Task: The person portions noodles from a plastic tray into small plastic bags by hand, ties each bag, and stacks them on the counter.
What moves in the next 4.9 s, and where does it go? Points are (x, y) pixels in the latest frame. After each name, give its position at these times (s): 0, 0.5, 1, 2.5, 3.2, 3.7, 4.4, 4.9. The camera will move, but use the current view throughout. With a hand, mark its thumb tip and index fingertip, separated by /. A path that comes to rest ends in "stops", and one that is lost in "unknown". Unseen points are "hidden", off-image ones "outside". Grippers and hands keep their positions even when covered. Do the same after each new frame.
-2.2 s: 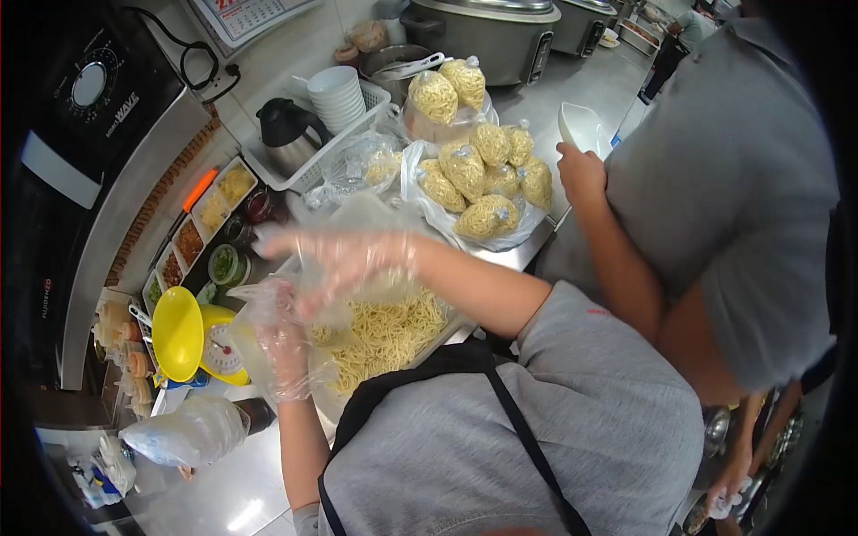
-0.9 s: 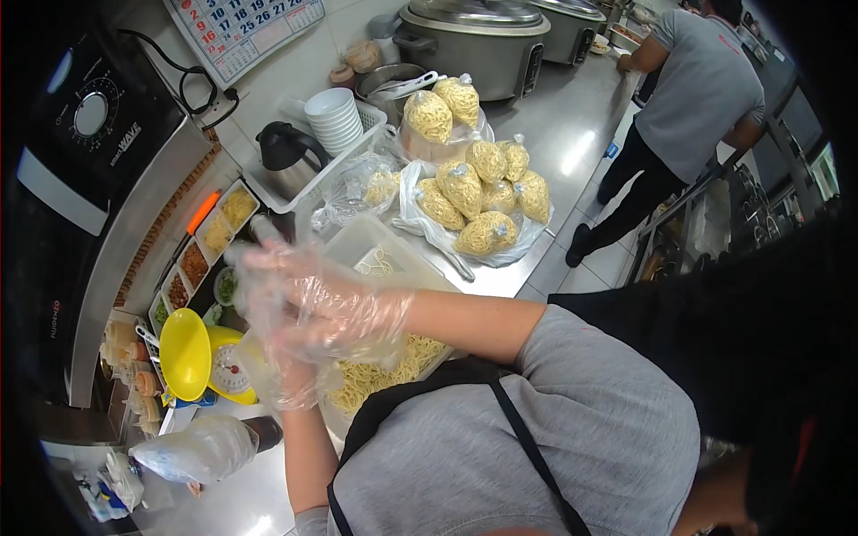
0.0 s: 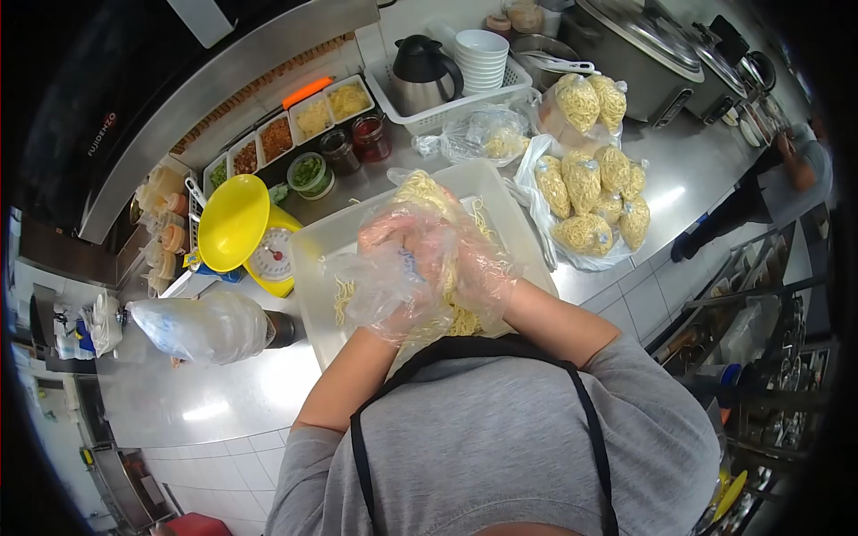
clear plastic bag of noodles: (426, 230) (419, 237) (409, 214) (417, 281) (443, 278) (442, 280) (435, 287) (434, 285)
left hand: (436, 241)/(414, 225) (405, 208)/(396, 188) (436, 241)/(444, 223) (412, 263)/(408, 267) (424, 271)/(423, 263) (416, 264)/(415, 260) (421, 259)/(411, 259) (421, 259)/(410, 263)
right hand: (427, 218)/(425, 193) (422, 222)/(439, 160) (507, 164)/(468, 174) (421, 261)/(418, 247) (427, 257)/(423, 252) (422, 272)/(426, 254) (416, 266)/(421, 255) (417, 271)/(418, 258)

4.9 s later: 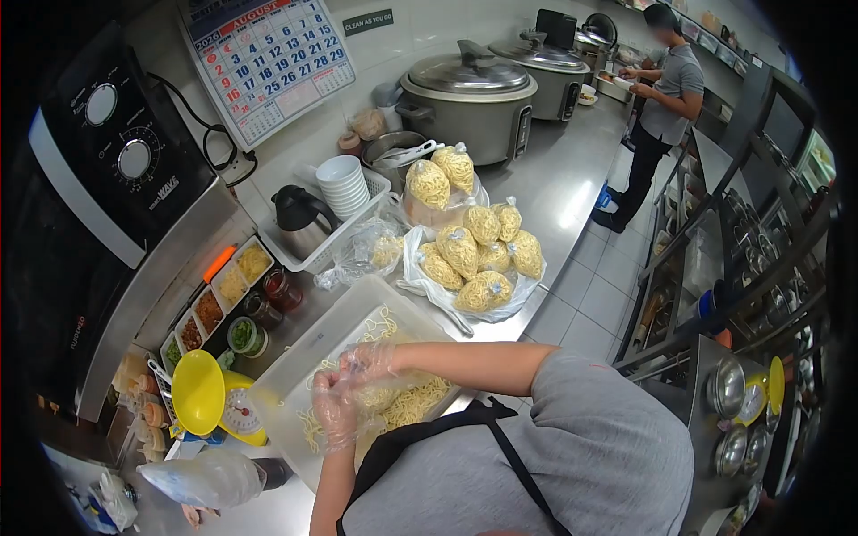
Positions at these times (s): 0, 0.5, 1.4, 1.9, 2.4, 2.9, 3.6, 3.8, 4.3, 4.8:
clear plastic bag of noodles: (374, 393) (371, 395) (397, 221) (413, 232) stops
clear plastic bag of noodles: hidden hidden hidden hidden hidden hidden (132, 500) (152, 485) (242, 416) (286, 367)
left hand: (346, 377)/(340, 383) (349, 382)/(346, 383) (280, 399)/(247, 386) (266, 370)/(201, 371) (171, 463)/(131, 501) (175, 504)/(166, 497) (108, 498)/(107, 495) (122, 489)/(117, 485) (148, 421)/(147, 414) (260, 422)/(246, 406)
right hand: (350, 387)/(348, 377) (350, 382)/(348, 372) (398, 247)/(399, 209) (314, 394)/(314, 377) (322, 390)/(323, 384) (343, 388)/(341, 380) (327, 390)/(330, 382) (330, 394)/(330, 386) (274, 436)/(238, 361) (314, 332)/(304, 324)

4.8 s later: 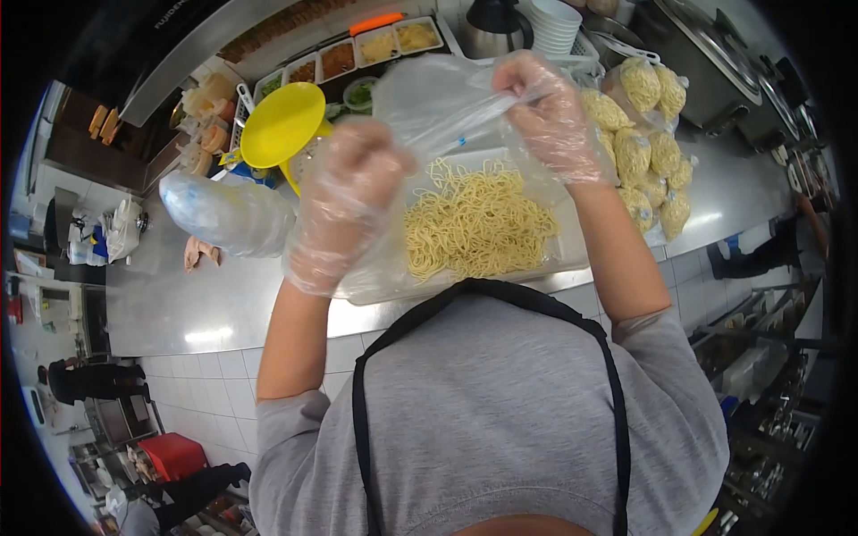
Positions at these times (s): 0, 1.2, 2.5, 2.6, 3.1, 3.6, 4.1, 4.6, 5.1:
clear plastic bag of noodles: (449, 114) (469, 170) (428, 164) (426, 171) (429, 189) (382, 163) (278, 100) (270, 106) (272, 105)
left hand: (364, 159)/(371, 123) (454, 199)/(460, 154) (412, 187)/(405, 143) (432, 183)/(427, 143) (403, 171)/(395, 151) (354, 124)/(355, 92) (237, 83)/(222, 72) (227, 96)/(211, 98) (232, 89)/(214, 86)
right hand: (499, 104)/(496, 88) (474, 178)/(458, 175) (443, 167)/(420, 116) (423, 177)/(397, 124) (428, 110)/(340, 7) (474, 184)/(456, 122) (483, 198)/(477, 161) (481, 193)/(478, 182) (479, 188)/(479, 180)

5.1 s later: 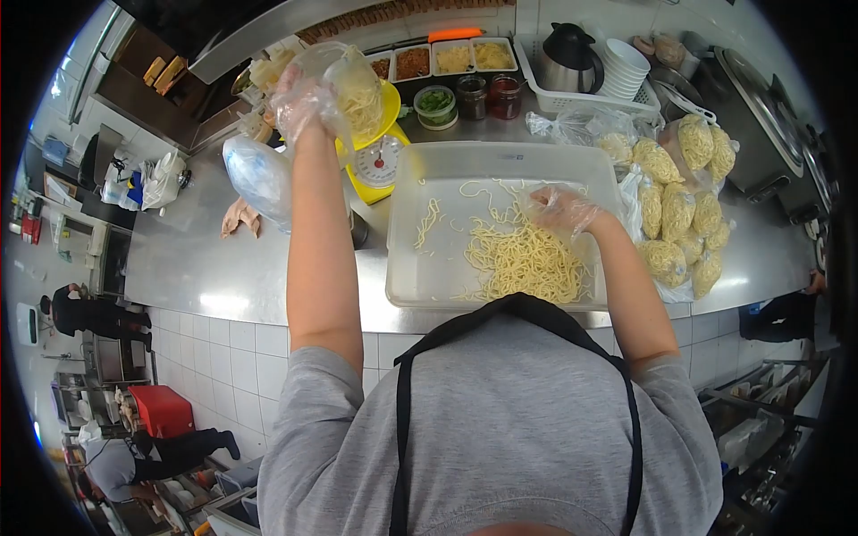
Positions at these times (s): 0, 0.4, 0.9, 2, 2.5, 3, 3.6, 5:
clear plastic bag of noodles: (351, 94) (450, 173) (508, 218) (488, 196) (485, 198) (495, 254) (492, 238) (476, 135)
left hand: (315, 69)/(296, 61) (418, 128)/(421, 92) (484, 204)/(493, 161) (430, 154)/(433, 142) (455, 170)/(446, 144) (502, 221)/(502, 188) (495, 218)/(500, 201) (428, 139)/(439, 124)
right hand: (534, 217)/(534, 208) (535, 141)/(535, 108) (538, 161)/(522, 141) (552, 168)/(546, 157) (477, 170)/(465, 152) (462, 175)/(443, 164) (475, 188)/(462, 177) (467, 156)/(502, 92)

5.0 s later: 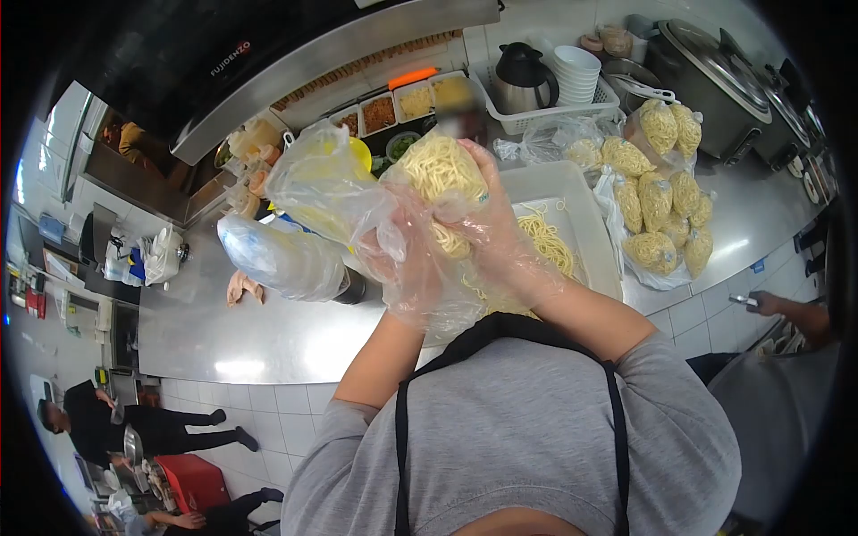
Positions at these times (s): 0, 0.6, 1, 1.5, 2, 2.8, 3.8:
clear plastic bag of noodles: (437, 185) (446, 167) (461, 207) (481, 191) (463, 207) (524, 243) (530, 252)
left hand: (396, 198)/(403, 181) (429, 183)/(415, 169) (403, 197)/(407, 191) (464, 189)/(458, 184) (476, 184)/(482, 163) (506, 174)/(514, 155) (514, 218)/(513, 212)
right hand: (430, 208)/(454, 139) (419, 156)/(408, 126) (475, 190)/(459, 166) (472, 187)/(481, 158) (499, 144)/(490, 135) (557, 159)/(535, 158) (523, 191)/(512, 203)

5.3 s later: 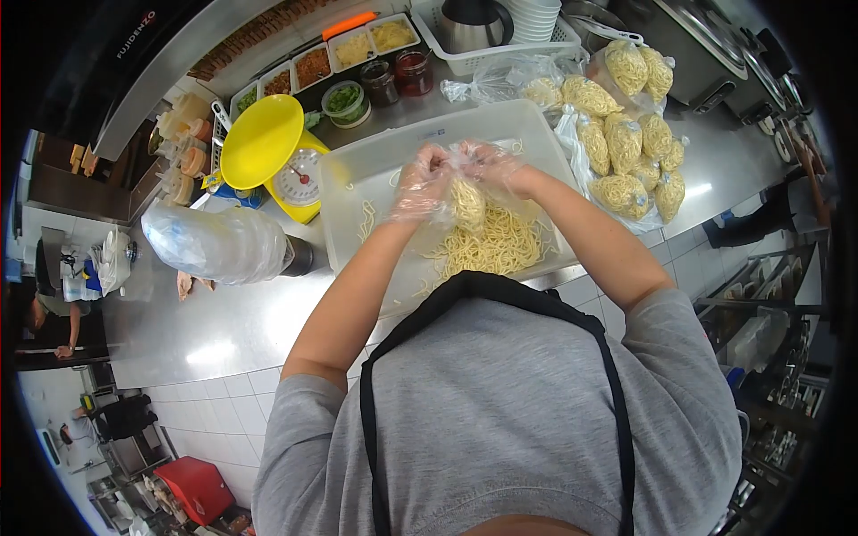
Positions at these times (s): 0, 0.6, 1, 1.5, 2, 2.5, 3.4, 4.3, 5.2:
clear plastic bag of noodles: (465, 201) (464, 204) (465, 203) (462, 202) (461, 203) (468, 204) (466, 205) (471, 218) (636, 118)
left hand: (454, 165)/(445, 161) (448, 173)/(444, 164) (450, 170)/(444, 167) (449, 170)/(442, 169) (451, 171)/(444, 163) (456, 173)/(449, 161) (442, 178)/(440, 171) (455, 196)/(452, 183) (396, 177)/(390, 162)
right hand: (459, 173)/(456, 165) (462, 175)/(453, 164) (468, 145)/(463, 144) (454, 172)/(455, 159) (458, 178)/(456, 167) (450, 164)/(456, 156) (462, 172)/(452, 155) (461, 233)/(455, 185) (634, 126)/(643, 88)

